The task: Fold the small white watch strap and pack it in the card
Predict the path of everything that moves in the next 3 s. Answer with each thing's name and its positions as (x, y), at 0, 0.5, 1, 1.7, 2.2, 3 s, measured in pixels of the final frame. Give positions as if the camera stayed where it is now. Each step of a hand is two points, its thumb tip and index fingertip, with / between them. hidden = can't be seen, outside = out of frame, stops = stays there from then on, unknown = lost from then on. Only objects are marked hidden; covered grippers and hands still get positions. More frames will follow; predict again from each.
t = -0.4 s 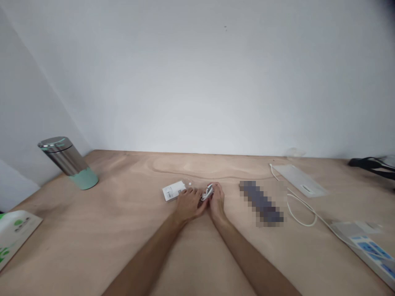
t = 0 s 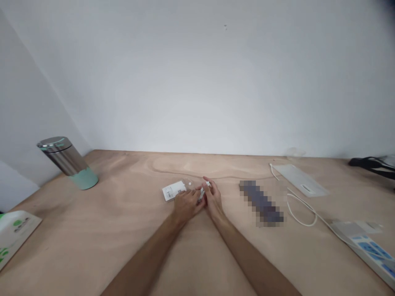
right hand: (203, 183)/(202, 178) (200, 184)/(195, 184) (198, 185)/(194, 186) stops

